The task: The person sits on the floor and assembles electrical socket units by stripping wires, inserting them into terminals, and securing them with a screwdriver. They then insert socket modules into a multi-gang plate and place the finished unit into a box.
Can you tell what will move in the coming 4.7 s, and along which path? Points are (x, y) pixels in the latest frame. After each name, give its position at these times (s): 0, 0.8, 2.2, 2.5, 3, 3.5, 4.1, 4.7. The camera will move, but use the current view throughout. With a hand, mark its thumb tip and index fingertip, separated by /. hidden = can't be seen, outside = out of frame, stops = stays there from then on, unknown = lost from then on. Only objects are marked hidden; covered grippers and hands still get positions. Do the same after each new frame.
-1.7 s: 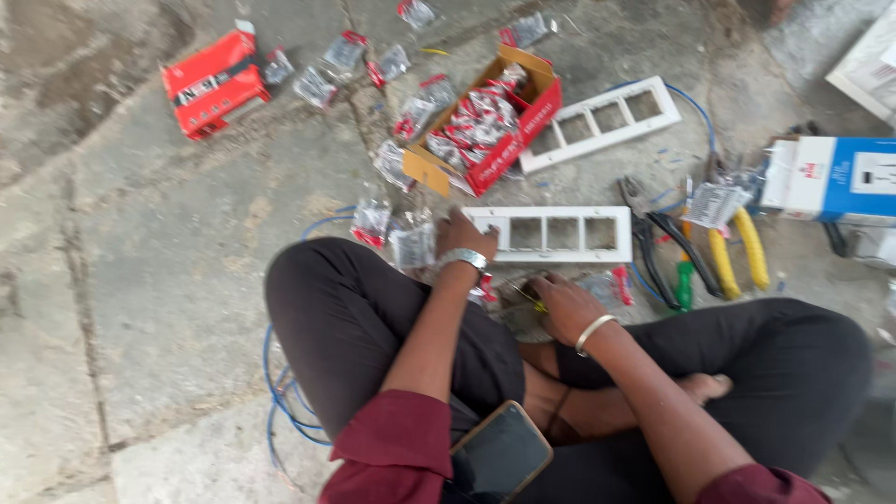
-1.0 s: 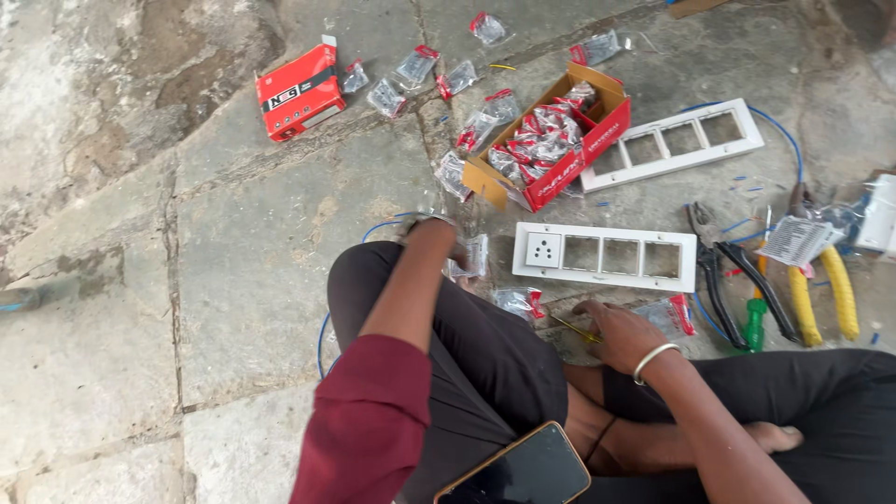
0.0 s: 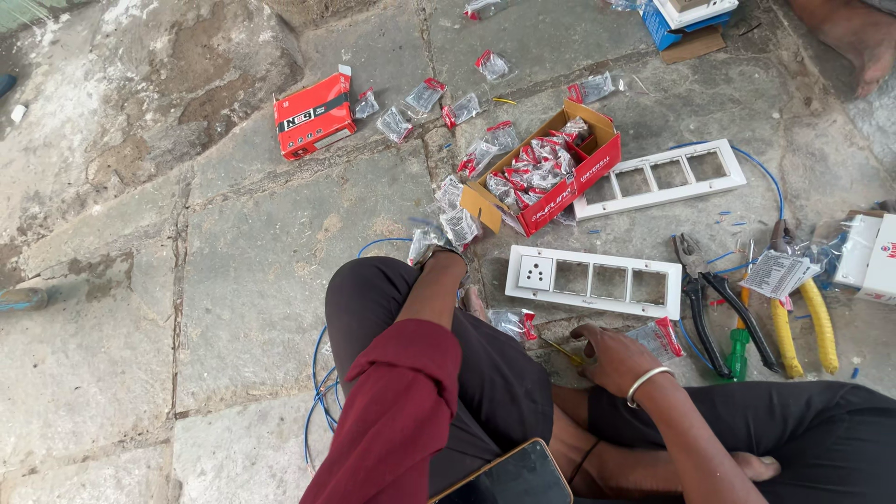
white multi-gang plate with socket: (594, 281) (594, 281) (594, 281) (594, 281) (594, 281) (594, 281) (600, 283) (613, 289)
white switch module: (502, 245) (598, 291) (652, 285) (581, 300) (592, 287) (614, 288) (614, 300) (598, 289)
clear plastic wrapper with red edge: (503, 246) (597, 295) (653, 287) (621, 293) hidden hidden hidden hidden
left hand: (462, 276)/(442, 273) (588, 292)/(587, 284) (566, 223)/(609, 252) (589, 245)/(619, 273) (578, 264)/(597, 273) (594, 276)/(611, 278) (568, 271)/(526, 241) (583, 280)/(561, 236)
right hand: (583, 371)/(577, 335) (597, 298)/(601, 283) (674, 284)/(700, 286) (646, 294)/(667, 288) (628, 301)/(639, 283) (617, 302)/(623, 286) (626, 307)/(626, 284) (603, 290)/(607, 272)

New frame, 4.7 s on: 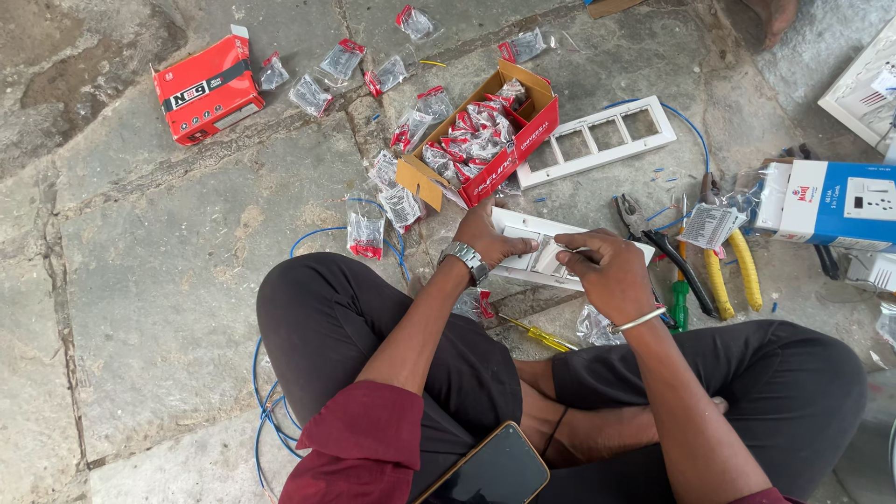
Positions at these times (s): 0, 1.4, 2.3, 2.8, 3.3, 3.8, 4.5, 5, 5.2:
white multi-gang plate with socket: (567, 253) (569, 253) (546, 272) stops
white switch module: (554, 258) (552, 255) (520, 270) stops
white switch module: hidden hidden hidden hidden hidden (586, 192) (580, 220) (574, 224) (576, 212)
clear plastic wrapper with red edge: hidden hidden hidden hidden hidden (587, 186) (579, 212) (572, 217) (577, 204)
left hand: (536, 248)/(510, 205) (541, 243)/(513, 214) (493, 137)/(513, 113) (506, 128)/(504, 130) (509, 139)/(489, 132) (560, 193)/(552, 187) (560, 211)/(562, 197) (550, 204)/(561, 207) (570, 214)/(542, 202)
right hand: (559, 258)/(560, 238) (545, 265)/(561, 223) (557, 250)/(558, 229) (556, 251)/(555, 236) (559, 252)/(558, 237) (606, 210)/(606, 196) (579, 227)/(579, 206) (604, 211)/(586, 209) (591, 217)/(592, 200)

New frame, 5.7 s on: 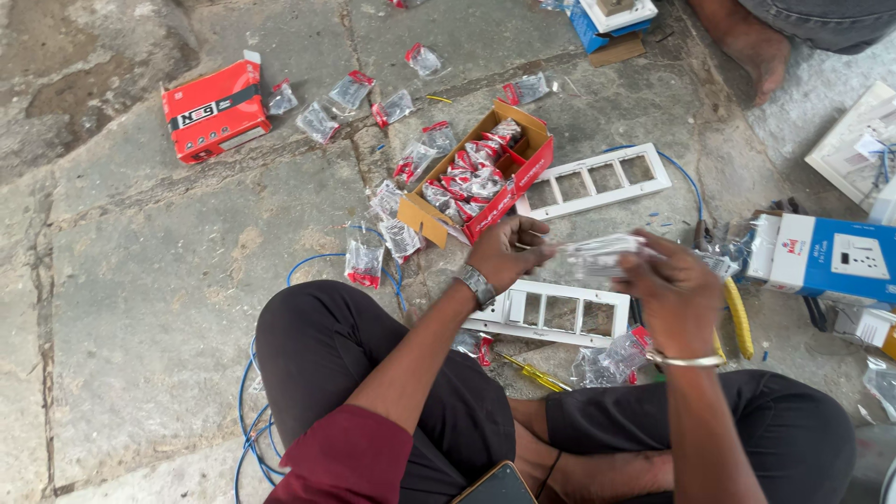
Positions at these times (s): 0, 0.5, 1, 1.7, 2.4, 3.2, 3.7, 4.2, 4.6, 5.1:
white switch module: (595, 258) (561, 277) (581, 265) (557, 267) (572, 264) (570, 280) (537, 307) (529, 308) stops
clear plastic wrapper with red edge: (595, 256) (569, 277) (588, 265) (609, 250) stops
left hand: (553, 253)/(548, 235) (543, 233)/(569, 249) (536, 225)/(582, 238) (552, 259)/(560, 241) (580, 280)/(575, 226) (570, 301)/(562, 208) (506, 329)/(528, 265) (506, 334)/(522, 274) stops
right hand: (628, 257)/(638, 233) (604, 269)/(631, 247) (626, 267)/(628, 259) (668, 247)/(708, 224) (592, 276)/(590, 257) (567, 291)/(575, 263) (537, 310)/(540, 293) (532, 308)/(538, 294) (529, 306)/(533, 291) (533, 297)/(538, 291)

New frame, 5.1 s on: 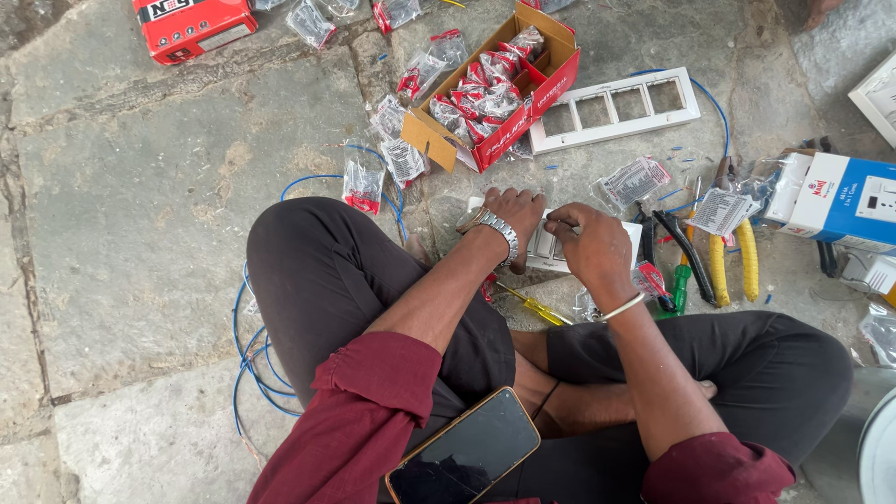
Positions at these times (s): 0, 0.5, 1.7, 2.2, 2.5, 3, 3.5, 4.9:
left hand: (514, 271)/(534, 207) (514, 274)/(534, 211) (544, 187)/(539, 150) (476, 128)/(462, 95) (495, 116)/(491, 89) (505, 101)/(494, 89) (582, 187)/(577, 172) (590, 214)/(607, 176)
right hand: (552, 228)/(557, 223) (547, 230)/(551, 220) (637, 217)/(643, 203) (628, 223)/(633, 210) (619, 222)/(622, 209) (610, 225)/(612, 210) (622, 199)/(614, 174) (599, 198)/(612, 203)

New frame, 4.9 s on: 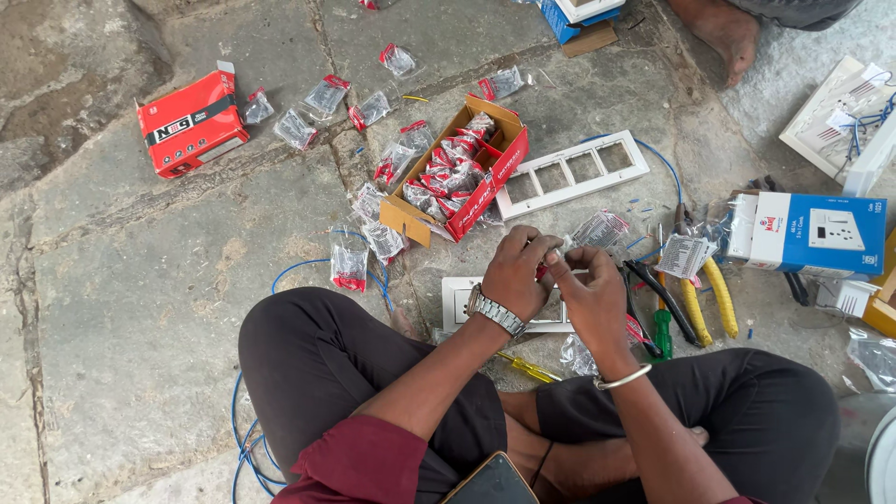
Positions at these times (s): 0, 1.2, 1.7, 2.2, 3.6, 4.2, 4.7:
white multi-gang plate with socket: (528, 304) (528, 304) (528, 304) (528, 304) (532, 301) (540, 283) (535, 284)
white switch module: (552, 260) (545, 247) (557, 247) (549, 254) (607, 256) (614, 258) (596, 250)
clear plastic wrapper with red edge: (550, 262) (554, 248) (558, 247) (548, 254) (433, 285) stops
left hand: (549, 273)/(557, 239) (538, 245)/(543, 243) (541, 243)/(541, 236) (537, 232)/(530, 229) (510, 344)/(521, 259) (524, 326)/(533, 249) (514, 323)/(527, 254)
right hand: (553, 259)/(567, 262) (624, 243)/(612, 243) (578, 264)/(575, 261) (563, 270)/(567, 242) (593, 250)/(586, 252) (599, 252)/(594, 257) (595, 256)/(594, 239)

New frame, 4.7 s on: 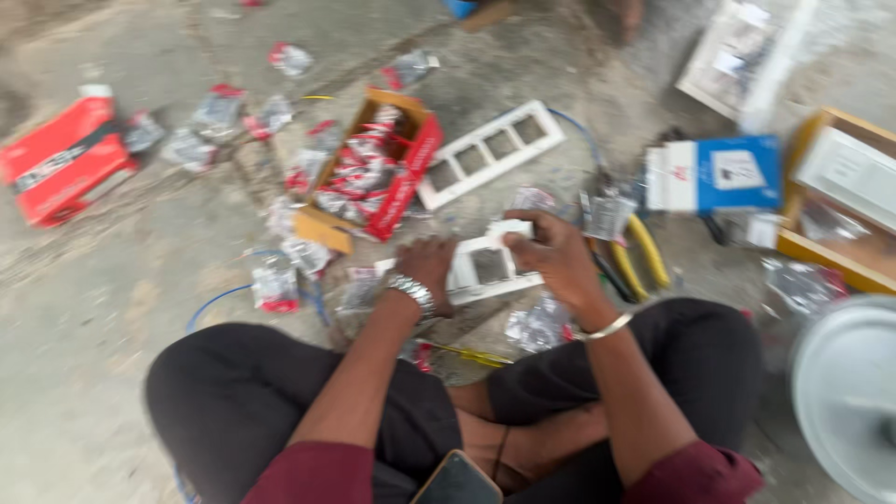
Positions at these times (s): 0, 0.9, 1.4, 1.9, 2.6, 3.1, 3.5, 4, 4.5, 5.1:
white switch module: (511, 231) (489, 239) (483, 234) (483, 235) (491, 247) (496, 268) (492, 274) (484, 278) (487, 282) (484, 289)
left hand: (449, 315)/(452, 242) (497, 274)/(484, 221) (480, 243)/(483, 220) (476, 238)/(482, 221) (482, 260)/(486, 224) (462, 299)/(461, 249) (460, 319)/(465, 249) (460, 316)/(466, 251) (460, 314)/(473, 252) (456, 310)/(474, 255)
right hand: (510, 239)/(509, 220) (500, 234)/(500, 221) (492, 248)/(492, 220) (492, 248)/(489, 225) (488, 255)/(484, 237) (497, 274)/(502, 261) (484, 277)/(490, 259) (480, 273)/(484, 259) (481, 271)/(492, 265) (482, 276)/(494, 257)

